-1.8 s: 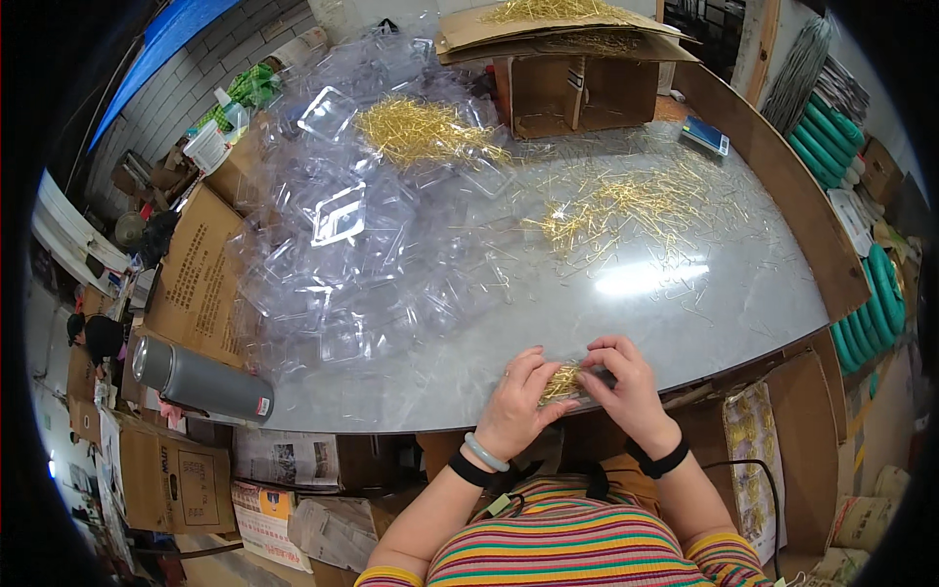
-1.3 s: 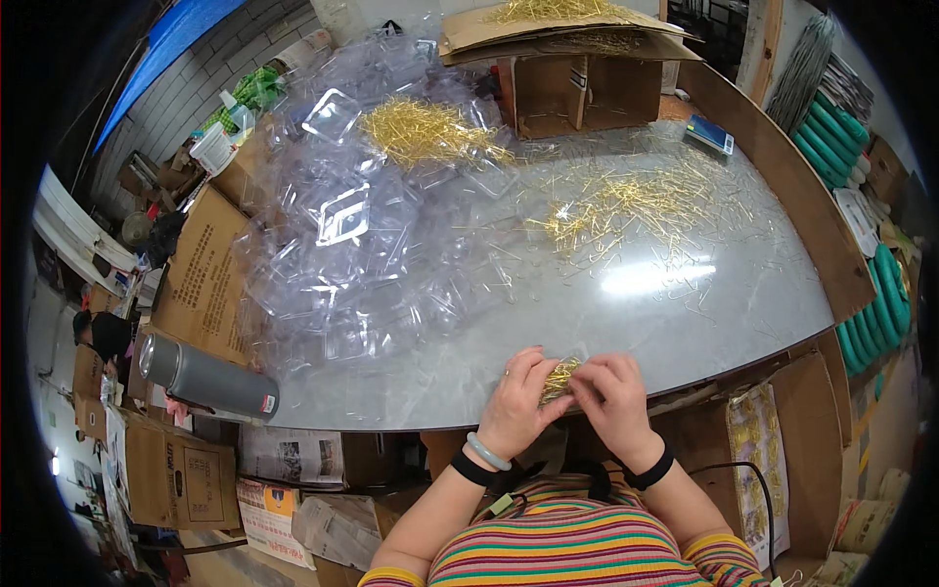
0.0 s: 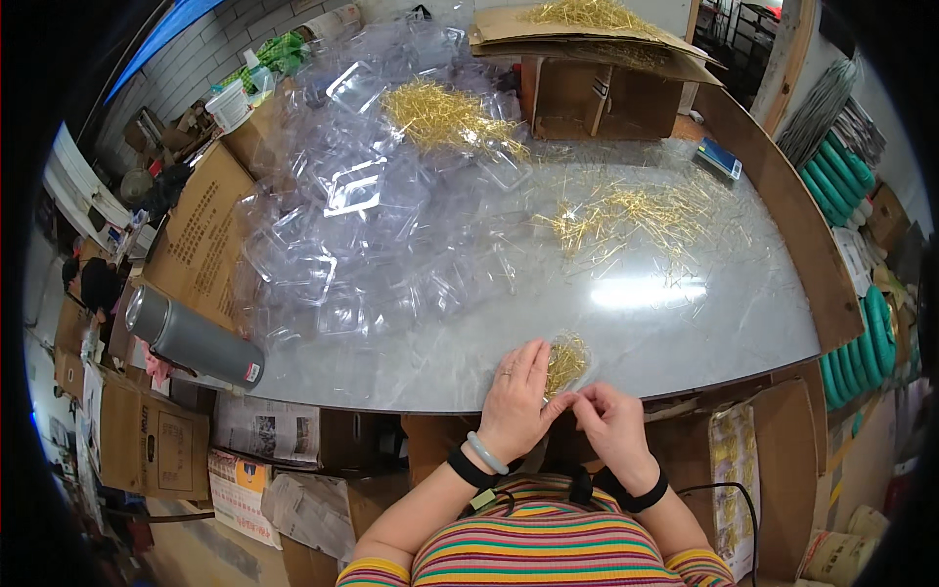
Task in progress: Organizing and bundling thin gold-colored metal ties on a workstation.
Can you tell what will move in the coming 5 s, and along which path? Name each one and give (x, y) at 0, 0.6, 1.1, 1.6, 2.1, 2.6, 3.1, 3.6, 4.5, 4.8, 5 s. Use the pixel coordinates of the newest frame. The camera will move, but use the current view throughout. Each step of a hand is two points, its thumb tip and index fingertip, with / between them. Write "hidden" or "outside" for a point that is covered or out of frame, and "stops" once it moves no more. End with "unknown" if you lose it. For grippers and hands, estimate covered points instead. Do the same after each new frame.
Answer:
right hand: (576, 394)/(580, 399) (585, 339)/(586, 319) (587, 334)/(586, 326) (579, 349)/(578, 337) (590, 381)/(596, 355) (582, 366)/(579, 356) (583, 354)/(585, 343) (599, 345)/(594, 336) (586, 360)/(587, 358) (579, 369)/(580, 352) (574, 374)/(575, 339)

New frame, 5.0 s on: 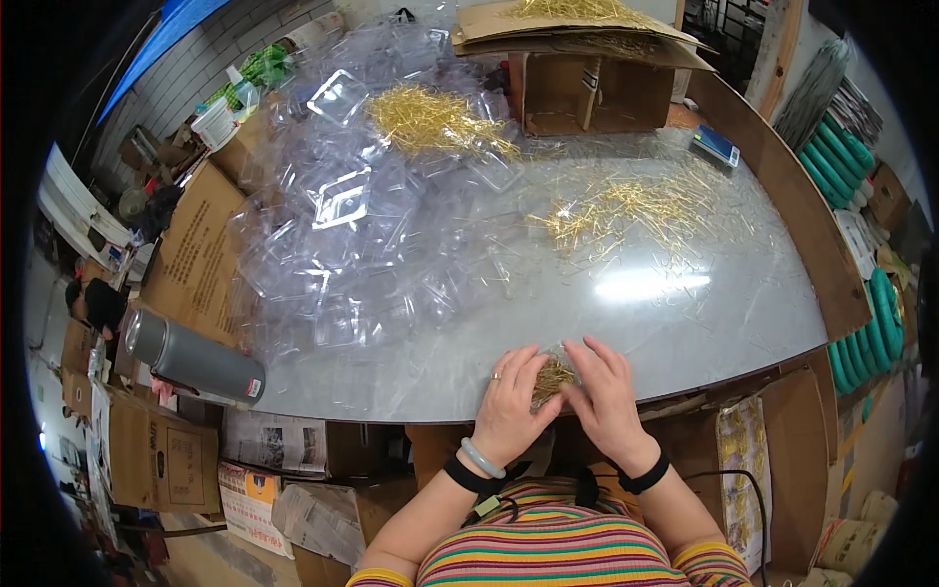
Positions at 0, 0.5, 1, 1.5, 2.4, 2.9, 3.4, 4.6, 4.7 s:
left hand: (558, 397)/(543, 357) (560, 400)/(546, 357) (558, 399)/(544, 355) (554, 403)/(543, 355) (551, 411)/(535, 344) (535, 424)/(507, 358) (522, 427)/(507, 350) (554, 404)/(550, 349) (553, 403)/(550, 350)
right hand: (575, 377)/(574, 342) (584, 373)/(589, 348) (575, 374)/(575, 352) (553, 403)/(565, 347) (563, 384)/(562, 348) (548, 400)/(562, 351) (526, 414)/(535, 361) (581, 380)/(591, 339) (583, 381)/(590, 342)

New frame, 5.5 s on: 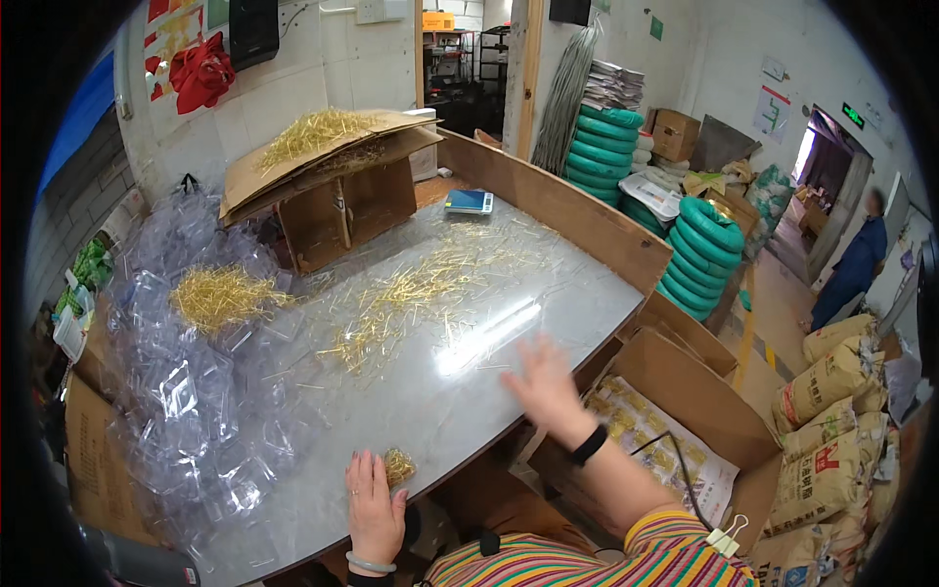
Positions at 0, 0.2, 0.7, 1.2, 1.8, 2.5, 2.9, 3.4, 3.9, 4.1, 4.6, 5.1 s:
clear plastic tray of gold ties: (395, 467) (391, 465) (394, 468) (376, 471) (333, 476) (316, 466) stops
small bunch of gold ties: hidden hidden (450, 333) (422, 379) (409, 406) (393, 438) (407, 451) (401, 457) (413, 448) (417, 443) (407, 469) (405, 453)
left hand: (404, 495)/(377, 461) (400, 489)/(375, 455) (406, 490)/(377, 456) (390, 495)/(362, 460) (398, 505)/(382, 478) (408, 473)/(378, 437) (400, 474)/(376, 436) (395, 468)/(381, 441) (413, 468)/(393, 435) (414, 461)/(395, 432) (405, 480)/(387, 443) (400, 477)/(388, 442)
right hand: (501, 383)/(522, 350) (512, 374)/(536, 337) (437, 368)/(434, 332) (437, 406)/(419, 375) (427, 432)/(410, 406) (410, 476)/(399, 424) (433, 452)/(401, 429) (419, 452)/(405, 439) (442, 450)/(427, 415) (450, 455)/(436, 429) (418, 480)/(391, 441) (426, 456)/(398, 422)

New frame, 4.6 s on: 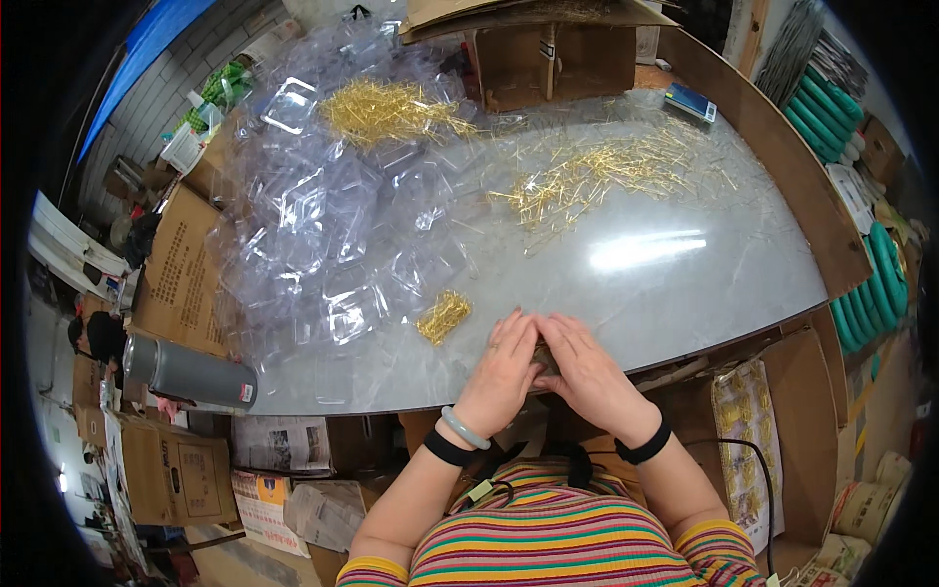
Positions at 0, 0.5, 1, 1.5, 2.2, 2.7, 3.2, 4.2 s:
clear plastic tray of gold ties: (443, 316) (443, 316) (443, 316) (443, 316) (443, 316) (443, 316) (443, 316) (448, 350)
small bunch of gold ties: (543, 357) (550, 338) (526, 348) (523, 356) (520, 367) (520, 362) (525, 358) (524, 350)
left hand: (533, 366)/(536, 319) (529, 360)/(537, 319) (519, 364)/(515, 302) (520, 368)/(525, 317) (510, 378)/(509, 347) (493, 379)/(489, 353) (336, 388)/(352, 407) (431, 363)/(436, 369)
right hand: (549, 374)/(543, 320) (568, 351)/(560, 302) (540, 365)/(528, 327) (543, 364)/(531, 335) (555, 367)/(536, 352) (551, 361)/(537, 345) (551, 354)/(541, 342) (547, 359)/(534, 336)

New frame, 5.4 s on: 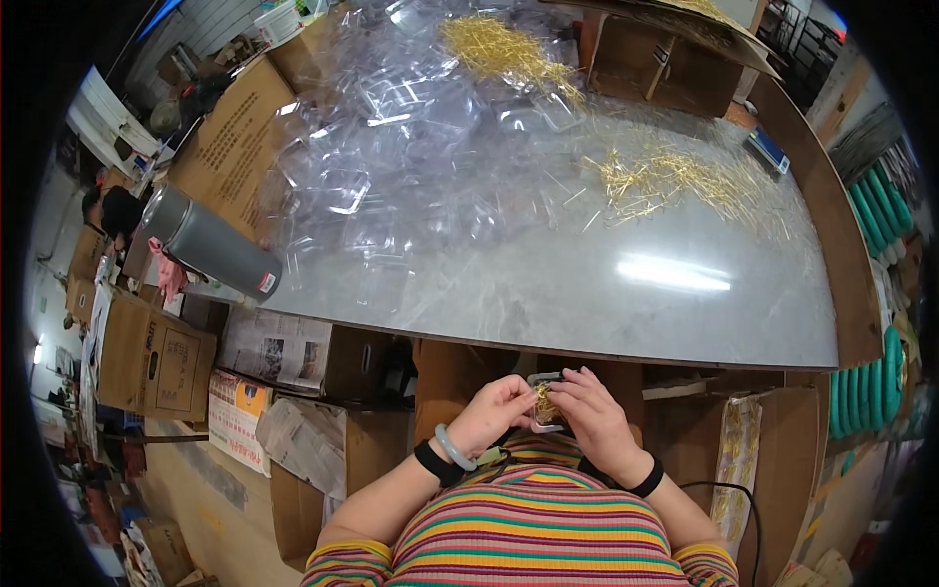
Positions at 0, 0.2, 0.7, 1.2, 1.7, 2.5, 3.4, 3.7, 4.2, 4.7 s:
clear plastic tray of gold ties: (546, 404) (555, 375) (567, 321) (569, 322) (570, 322) (564, 317) (564, 312) (562, 313) (562, 313) (553, 312)
left hand: (533, 391)/(534, 400) (543, 363)/(540, 373) (558, 325)/(554, 282) (563, 339)/(558, 294) (552, 337)/(559, 304) (553, 342)/(556, 300) (554, 341)/(549, 298) (556, 340)/(549, 298) (552, 341)/(555, 298) (530, 359)/(523, 262)
right hand: (566, 409)/(554, 394) (575, 380)/(568, 360) (574, 329)/(570, 286) (592, 312)/(594, 294) (573, 342)/(583, 303) (577, 345)/(586, 311) (576, 338)/(579, 304) (586, 334)/(595, 299) (582, 330)/(590, 297) (531, 344)/(556, 291)

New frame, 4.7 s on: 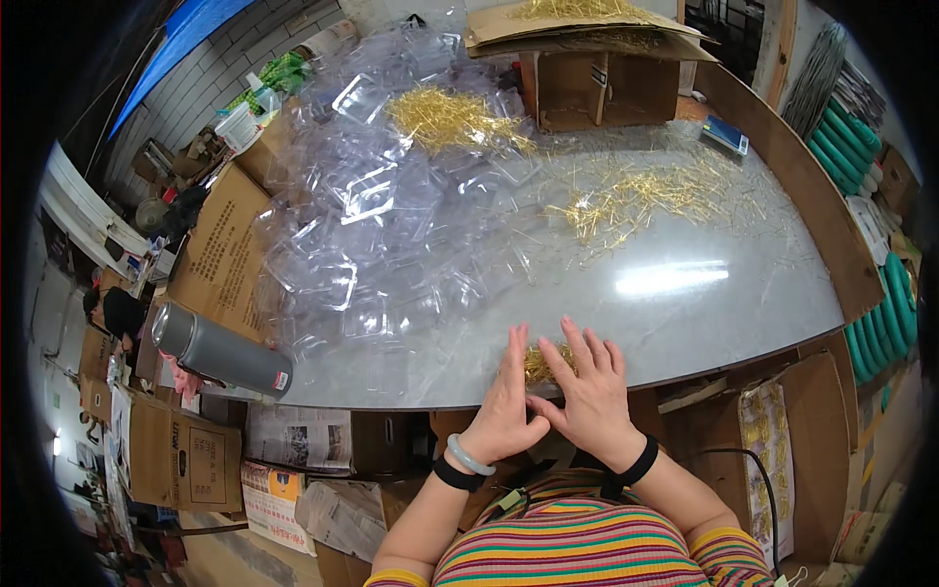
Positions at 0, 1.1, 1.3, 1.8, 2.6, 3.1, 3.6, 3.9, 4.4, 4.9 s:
clear plastic tray of gold ties: (547, 364) (569, 362) (585, 349) (599, 339) (623, 341) (814, 313) (794, 269) (813, 282) stops
left hand: (538, 409)/(510, 324) (549, 433)/(500, 341) (513, 480)/(502, 363) outside/(574, 517) (587, 423)/(586, 358) (532, 387)/(509, 332) (538, 391)/(513, 338) (554, 387)/(526, 335) (567, 381)/(537, 331) (572, 380)/(538, 331)
right hand: (535, 396)/(546, 343) (558, 388)/(559, 348) (581, 372)/(582, 336) (597, 360)/(598, 325) (622, 368)/(621, 329) (810, 330)/(818, 308) (796, 287)/(793, 271) (812, 297)/(825, 266) (605, 218)/(575, 198) (626, 187)/(625, 177)

